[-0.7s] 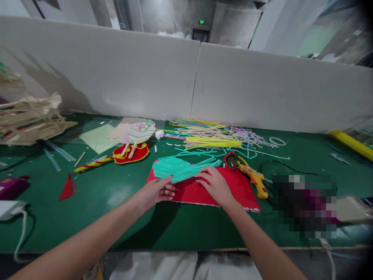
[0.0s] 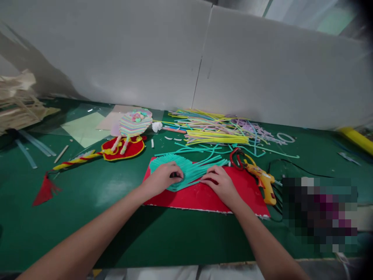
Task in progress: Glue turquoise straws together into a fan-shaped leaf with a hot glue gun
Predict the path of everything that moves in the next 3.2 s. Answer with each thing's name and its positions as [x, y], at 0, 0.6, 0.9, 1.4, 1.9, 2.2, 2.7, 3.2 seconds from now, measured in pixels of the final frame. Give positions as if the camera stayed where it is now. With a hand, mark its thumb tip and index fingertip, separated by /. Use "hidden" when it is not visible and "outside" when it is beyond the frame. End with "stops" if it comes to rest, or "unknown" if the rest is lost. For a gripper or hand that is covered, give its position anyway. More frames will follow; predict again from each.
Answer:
left hand: [181, 178]/[183, 179] [181, 178]/[183, 181] [181, 179]/[183, 181] [181, 176]/[182, 179] [181, 175]/[181, 178] [179, 167]/[179, 176] [146, 158]/[151, 161] [155, 163]/[154, 160]
right hand: [203, 180]/[201, 181] [202, 177]/[201, 178] [202, 177]/[200, 178] [204, 177]/[200, 170] [193, 189]/[191, 167] [193, 189]/[191, 167] [192, 188]/[191, 167] [264, 186]/[270, 188]

